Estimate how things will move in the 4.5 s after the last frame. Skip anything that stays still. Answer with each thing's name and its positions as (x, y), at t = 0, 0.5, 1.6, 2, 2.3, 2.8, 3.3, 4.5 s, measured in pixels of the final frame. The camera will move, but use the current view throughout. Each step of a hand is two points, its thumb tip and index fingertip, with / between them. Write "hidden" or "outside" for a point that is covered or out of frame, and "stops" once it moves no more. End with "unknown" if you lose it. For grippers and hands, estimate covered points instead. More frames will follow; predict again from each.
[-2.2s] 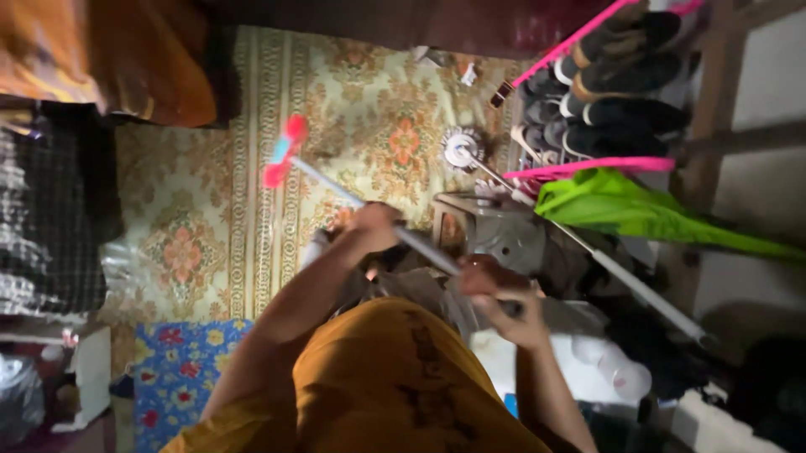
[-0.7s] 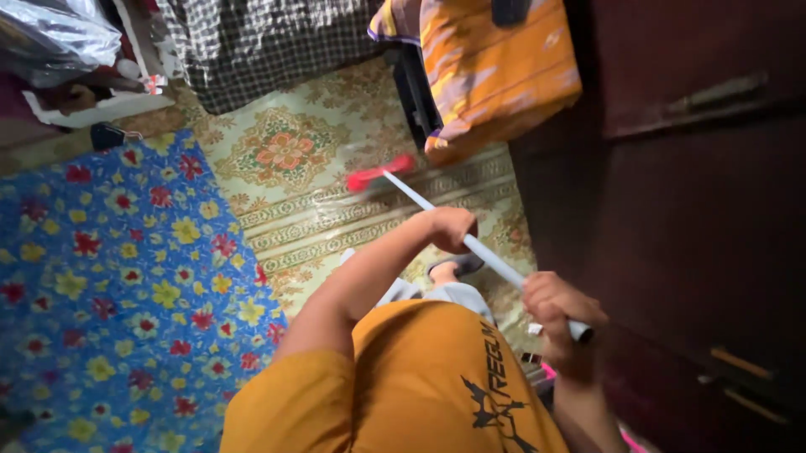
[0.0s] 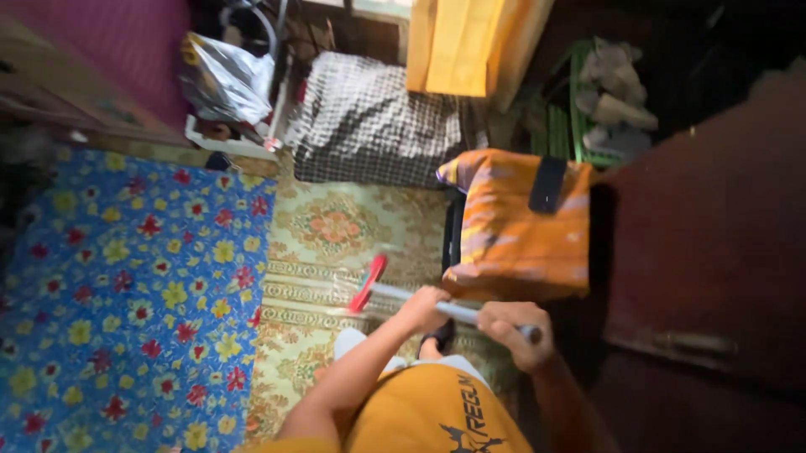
red broom with grey handle: (413, 297) (397, 308) outside outside (364, 406) (369, 395) (345, 257) (258, 284)
left hand: (449, 311)/(446, 309) (437, 288)/(426, 301) (418, 429)/(420, 437) (402, 425)/(408, 437) (413, 341)/(412, 351) (403, 342)/(404, 349) (401, 241)/(392, 251) (310, 227)/(319, 238)
right hand: (497, 326)/(490, 330) (520, 309)/(524, 313) outside outside outside (427, 329)/(438, 326) (457, 321)/(447, 314) (302, 254)/(306, 234)

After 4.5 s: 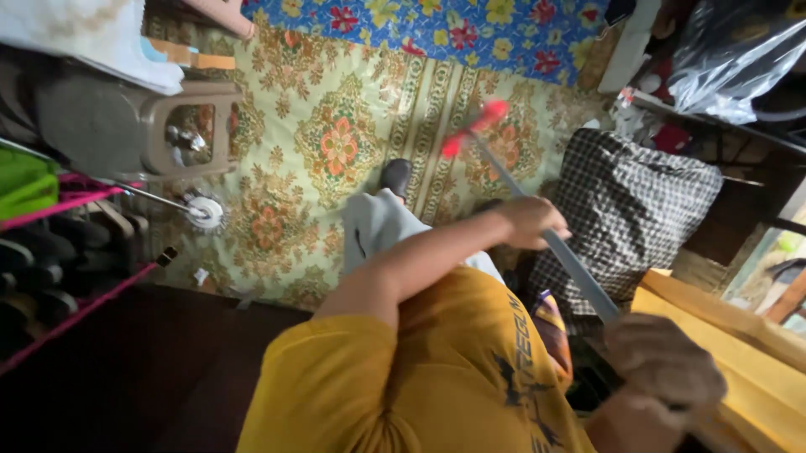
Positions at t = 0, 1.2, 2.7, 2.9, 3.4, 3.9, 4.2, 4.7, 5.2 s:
red broom with grey handle: (520, 193) (519, 229) (425, 238) (527, 259) (464, 230) (694, 261) (571, 221) (698, 219) (553, 130)
left hand: (564, 238)/(545, 239) (556, 247)/(548, 246) (476, 238)/(473, 238) (544, 256)/(530, 254) (490, 218)/(479, 218) (660, 246)/(635, 242) (566, 225)/(560, 222) (691, 247)/(676, 244) (569, 170)/(562, 171)
right hand: (612, 389)/(626, 376) (687, 363)/(686, 357) (571, 370)/(573, 376) (598, 428)/(602, 426) (614, 309)/(607, 317) (805, 420)/(799, 414) (717, 322)/(708, 322) outside (733, 229)/(714, 236)

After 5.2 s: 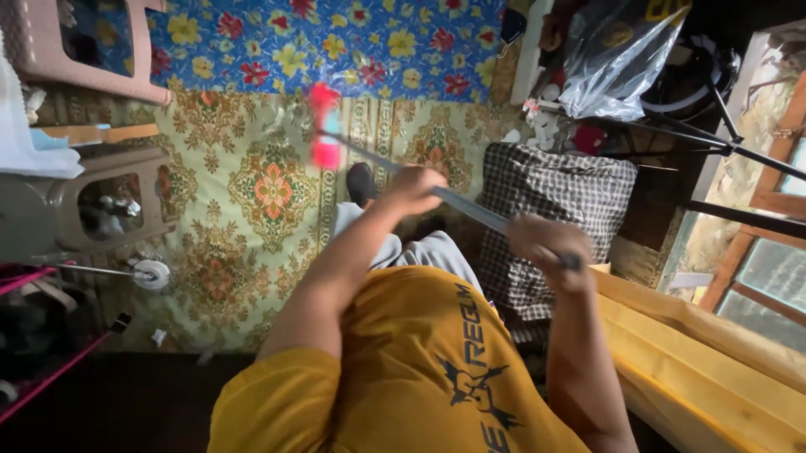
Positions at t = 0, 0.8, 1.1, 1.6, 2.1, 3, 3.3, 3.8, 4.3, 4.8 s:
red broom with grey handle: (393, 167) (395, 108) (361, 100) (404, 82) (397, 87) (293, 120) (308, 129) (328, 124) stops
left hand: (442, 194)/(438, 196) (454, 159)/(438, 162) (412, 142)/(409, 131) (418, 10)/outside (413, 49)/(398, 49) (279, 116)/(282, 135) (301, 135)/(297, 156) (333, 138)/(322, 157) (339, 136)/(331, 151) (344, 130)/(336, 142)
right hand: (517, 250)/(516, 256) (430, 198)/(450, 202) (480, 158)/(485, 178) (585, 33)/(583, 73) (535, 38)/(536, 71) (445, 31)/(449, 36) (524, 40)/(526, 38) (488, 56)/(489, 69) (412, 39)/(427, 68) outside/(528, 9)

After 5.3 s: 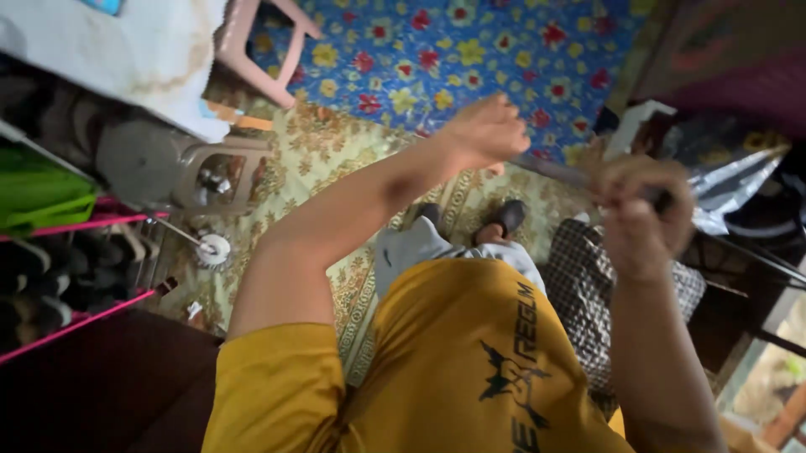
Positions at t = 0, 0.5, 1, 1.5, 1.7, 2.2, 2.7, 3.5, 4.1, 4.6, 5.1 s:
red broom with grey handle: (516, 160) (527, 172) (571, 186) (512, 151) (640, 152) (621, 138) (770, 102) outside outside outside outside
left hand: (494, 177)/(504, 146) (522, 166)/(528, 157) (585, 245)/(565, 238) (531, 202)/(523, 205) (635, 211)/(618, 207) (604, 174)/(598, 173) (741, 158)/(714, 161) (654, 41)/(632, 51) (617, 11)/(608, 20) outside outside
right hand: (631, 207)/(626, 193) (693, 246)/(684, 264) (650, 305)/(658, 313) (701, 241)/(673, 258) outside (797, 192)/(767, 202) outside outside outside outside outside

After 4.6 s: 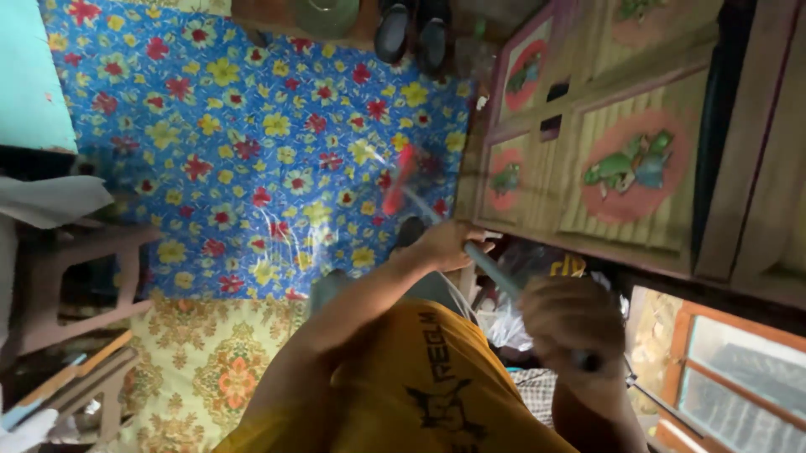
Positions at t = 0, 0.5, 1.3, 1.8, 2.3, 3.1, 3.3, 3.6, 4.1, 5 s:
red broom with grey handle: (441, 223) (360, 190) (319, 127) (95, 81) (29, 162) outside outside (130, 190) (86, 135) outside
left hand: (485, 248)/(479, 244) (407, 211)/(411, 204) (396, 156)/(392, 152) (222, 94)/(224, 84) (131, 118)/(136, 131) outside outside (146, 145)/(160, 150) (79, 110)/(102, 109) outside
right hand: (495, 335)/(512, 329) (503, 218)/(511, 226) (413, 124)/(426, 134) (110, 97)/(128, 85) (7, 119)/(1, 96) outside outside outside outside outside

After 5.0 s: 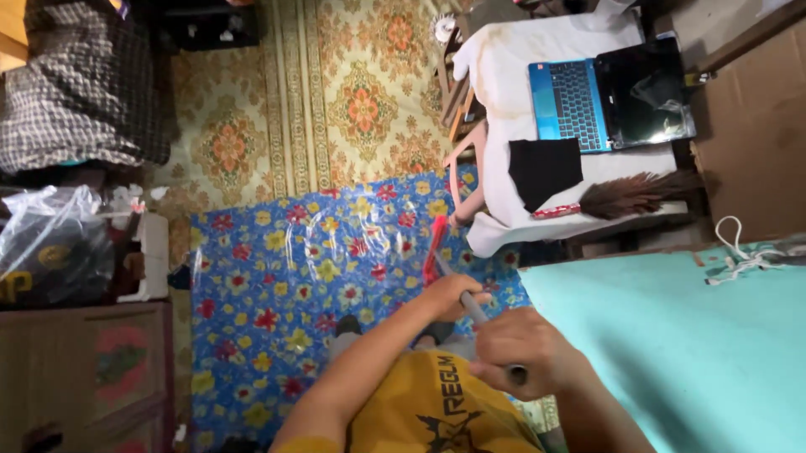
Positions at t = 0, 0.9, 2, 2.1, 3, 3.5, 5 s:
red broom with grey handle: (456, 282) (473, 248) (376, 190) (355, 194) (422, 111) (356, 106) outside
left hand: (485, 301)/(469, 304) (519, 278)/(514, 281) (429, 239)/(432, 239) (408, 236)/(420, 231) (453, 158)/(444, 168) (392, 156)/(397, 152) (404, 29)/(415, 21)
right hand: (482, 363)/(498, 364) (620, 338)/(619, 336) (387, 215)/(407, 224) (396, 201)/(413, 215) (435, 87)/(453, 96) (467, 87)/(462, 97) outside

